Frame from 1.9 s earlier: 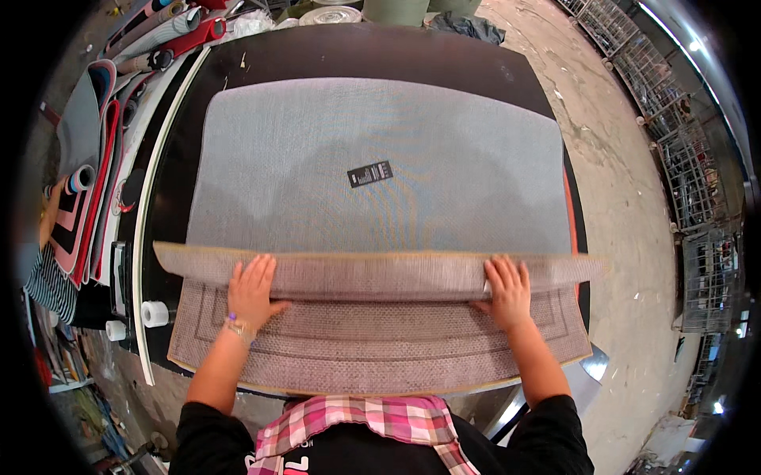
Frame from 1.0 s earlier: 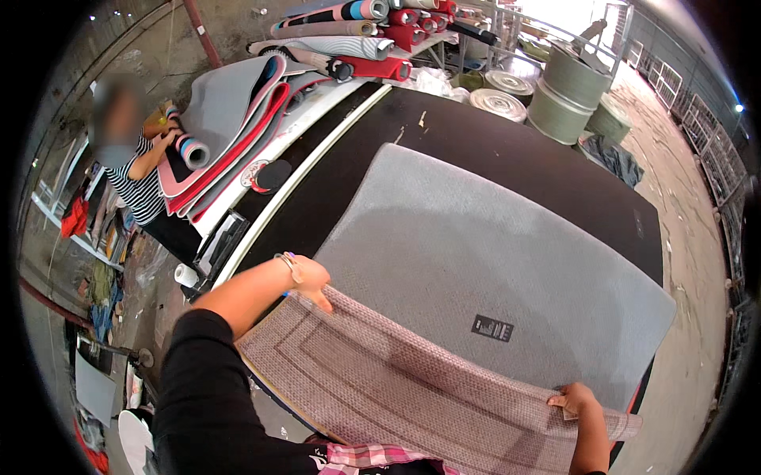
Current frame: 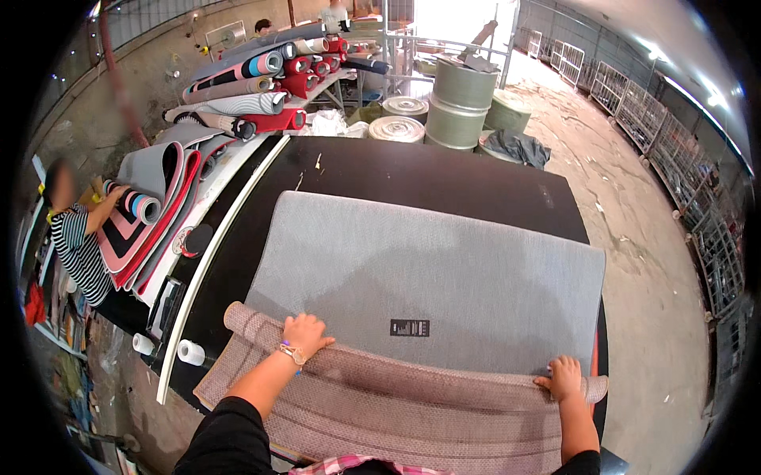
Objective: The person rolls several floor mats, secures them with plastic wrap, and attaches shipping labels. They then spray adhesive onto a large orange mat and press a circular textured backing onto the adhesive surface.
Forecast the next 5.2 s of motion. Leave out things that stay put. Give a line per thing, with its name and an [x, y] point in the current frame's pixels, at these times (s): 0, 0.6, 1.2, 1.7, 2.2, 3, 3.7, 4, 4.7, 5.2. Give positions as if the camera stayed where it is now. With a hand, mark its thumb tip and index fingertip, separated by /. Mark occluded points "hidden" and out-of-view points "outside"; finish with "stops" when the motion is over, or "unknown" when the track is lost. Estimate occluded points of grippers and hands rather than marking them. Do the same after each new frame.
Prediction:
pinkish-brown woven mat with gray backing: [416, 354] [428, 352] [451, 317] [465, 269] [451, 264] [461, 419] [424, 397] [406, 394] [459, 410] [480, 417]
white shipping label: hidden hidden hidden hidden hidden hidden hidden [406, 403] [552, 389] [588, 396]
left hand: [330, 339]/[317, 334] [331, 345]/[323, 319] [369, 318]/[377, 285] [393, 277]/[400, 242] [401, 272]/[415, 244] [360, 461]/[375, 423] [413, 402]/[406, 385] [416, 391]/[412, 385] [405, 401]/[405, 382] [390, 406]/[387, 387]
right hand: [537, 382]/[551, 376] [539, 378]/[553, 355] [476, 343]/[489, 304] [477, 289]/[480, 251] [483, 283]/[479, 258] outside/[449, 439] [445, 410]/[463, 375] [426, 362]/[454, 348] [562, 385]/[564, 380] [593, 402]/[592, 398]

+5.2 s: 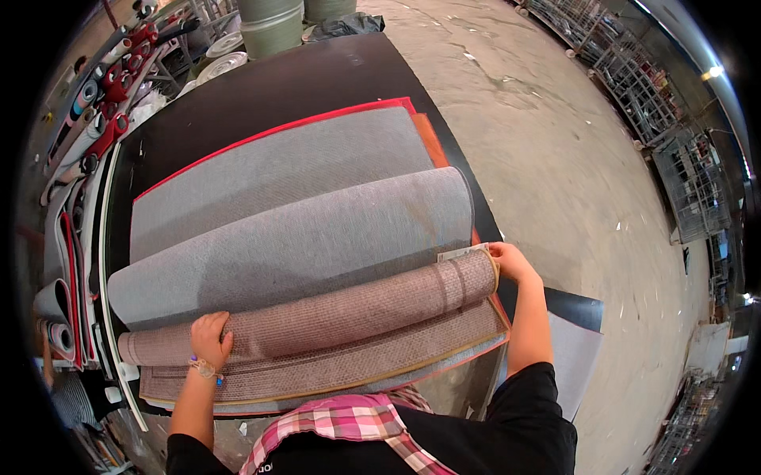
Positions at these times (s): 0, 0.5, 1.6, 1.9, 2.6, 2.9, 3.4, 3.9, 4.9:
pinkish-brown woven mat with gray backing: [321, 315] [310, 308] [240, 279] [237, 252] [169, 264] [276, 342] [279, 323] [238, 232] [288, 370]
white shipping label: [461, 253] hidden hidden [488, 283] [488, 283] [488, 283] [488, 283] hidden hidden
left hand: [232, 333]/[224, 316] [232, 318]/[229, 306] [260, 300]/[242, 260] [244, 273]/[245, 233] [134, 361]/[90, 333] [247, 390]/[248, 349] [251, 328]/[239, 294] [189, 221]/[184, 226] [142, 374]/[143, 382]
right hand: [481, 257]/[481, 252] [432, 174]/[446, 150] [278, 281]/[277, 245] [286, 268]/[274, 267] [277, 236]/[269, 232] [266, 363]/[263, 357] [299, 324]/[306, 301] [285, 206]/[284, 185] [497, 254]/[508, 255]

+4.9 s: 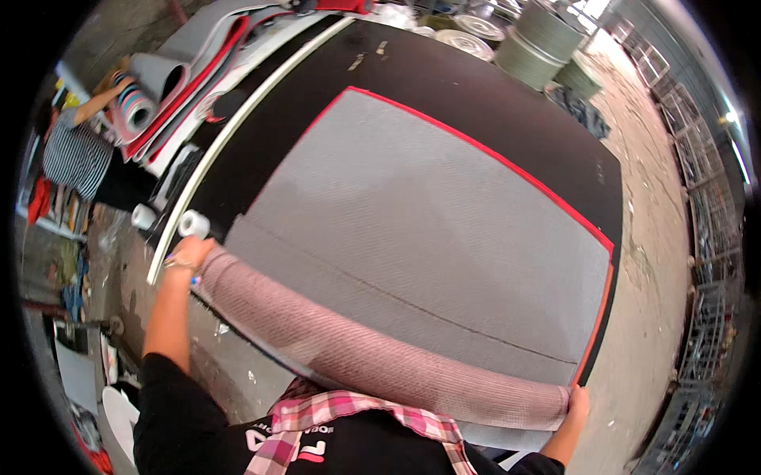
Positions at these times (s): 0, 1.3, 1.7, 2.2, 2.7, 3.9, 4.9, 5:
pinkish-brown woven mat with gray backing: [375, 359] [383, 285] [379, 328] [422, 351] [422, 351] [439, 326] [480, 217] [473, 206]
small roll of plastic wrap: [194, 224] [177, 227] [410, 310] [395, 328] [388, 325] [415, 363] [432, 261] [431, 245]
left hand: [208, 241]/[198, 247] [174, 228]/[175, 219] [401, 322]/[427, 270] [408, 311]/[421, 307] [408, 295]/[414, 296] [403, 304]/[408, 277] [466, 186]/[463, 180] [472, 170]/[464, 170]
right hand: [576, 386]/[577, 391] [422, 309]/[428, 307] [401, 337]/[465, 308] [378, 343]/[428, 315] [369, 342]/[425, 310] [430, 332]/[463, 320] [452, 237]/[461, 241] [460, 222]/[434, 230]

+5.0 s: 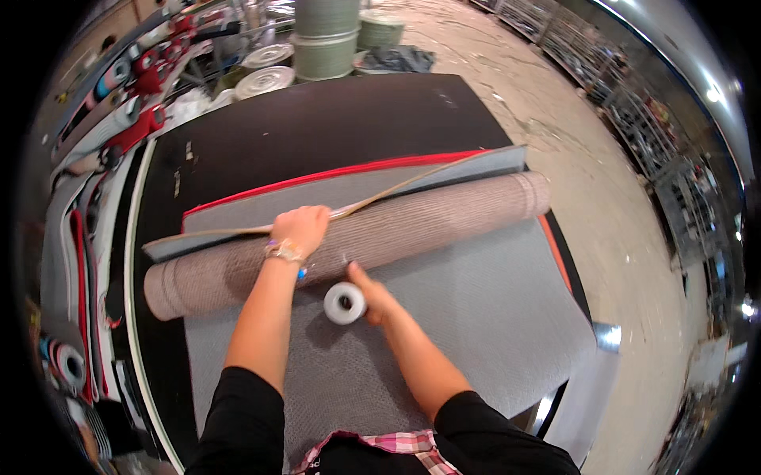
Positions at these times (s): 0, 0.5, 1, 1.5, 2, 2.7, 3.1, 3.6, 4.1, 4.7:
pinkish-brown woven mat with gray backing: [351, 241] [350, 402] [328, 319] [319, 213] [328, 330] [394, 294] [459, 292] [541, 344] [627, 329] [628, 324]
white shipping label: hidden hidden hidden hidden hidden hidden [558, 246] [626, 315] [628, 320] hidden
small roll of plastic wrap: [345, 303] [405, 436] [380, 377] [343, 303] [287, 398] [176, 427] stops
left hand: [325, 214]/[319, 217] [377, 428]/[379, 399] [340, 338]/[322, 298] [344, 198]/[325, 176] [301, 414]/[266, 389] [197, 396]/[183, 386] [406, 335]/[411, 330] [420, 392]/[392, 324] unknown
right hand: [352, 264]/[339, 284] [403, 413]/[400, 414] [382, 359]/[385, 352] [341, 279]/[346, 288] [332, 375]/[324, 349] [505, 265]/[519, 246] [554, 260]/[547, 258] [617, 375]/[619, 351] [618, 358]/[614, 344] [616, 341]/[624, 322]

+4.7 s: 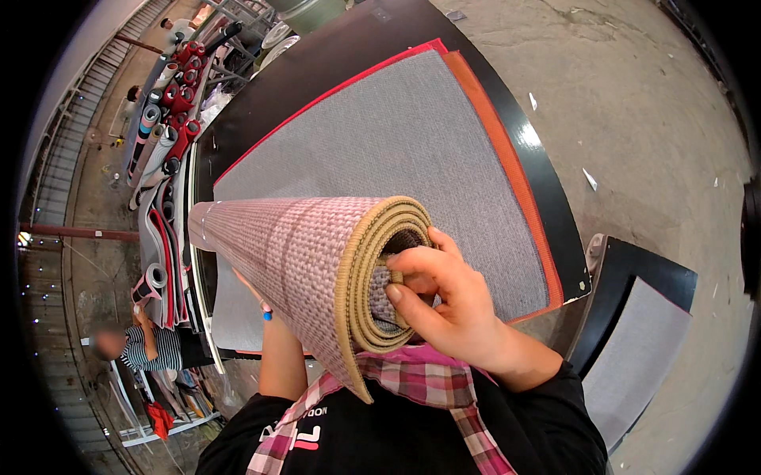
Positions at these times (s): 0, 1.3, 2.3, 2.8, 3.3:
pinkish-brown woven mat with gray backing: [303, 261] [302, 242] [272, 239] [293, 205] [294, 222]
right hand: [395, 294]/[394, 262] [476, 257]/[495, 231] [416, 274]/[429, 267] [380, 231]/[393, 227] [401, 253]/[414, 252]

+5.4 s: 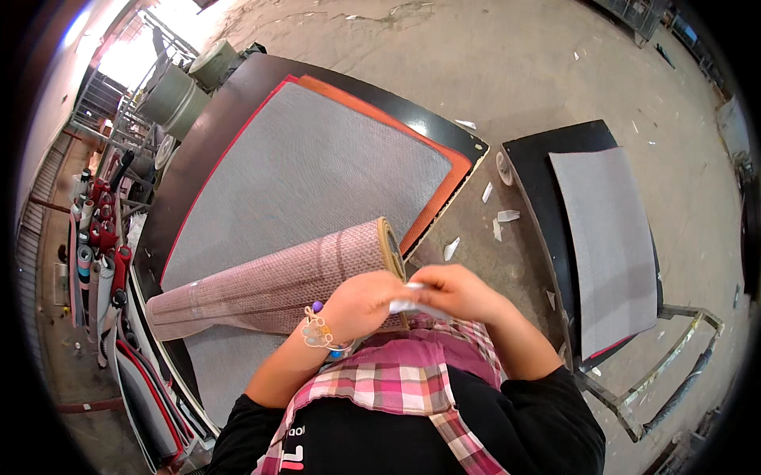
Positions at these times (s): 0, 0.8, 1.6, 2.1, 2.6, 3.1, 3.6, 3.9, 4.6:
pinkish-brown woven mat with gray backing: [285, 285] [290, 278] [246, 294] [203, 325] hidden [64, 287] [64, 287] [64, 287] hidden
white shipping label: [416, 305] [404, 276] [418, 269] hidden hidden hidden hidden hidden hidden
gray-backed mat with red trim: [303, 196] [303, 196] [303, 196] [303, 196] [303, 196] [303, 196] [311, 233] [307, 230] [287, 221]
left hand: [388, 297]/[404, 284] [386, 278]/[372, 235] [299, 276]/[278, 263] [187, 349]/[187, 315] [113, 381]/[100, 365] [198, 383]/[199, 374] [289, 369]/[272, 340] [298, 364]/[273, 332] [197, 311]/[180, 306]
right hand: [419, 291]/[414, 280] [383, 273]/[384, 265] [403, 250]/[386, 246] [339, 330]/[337, 303] unknown

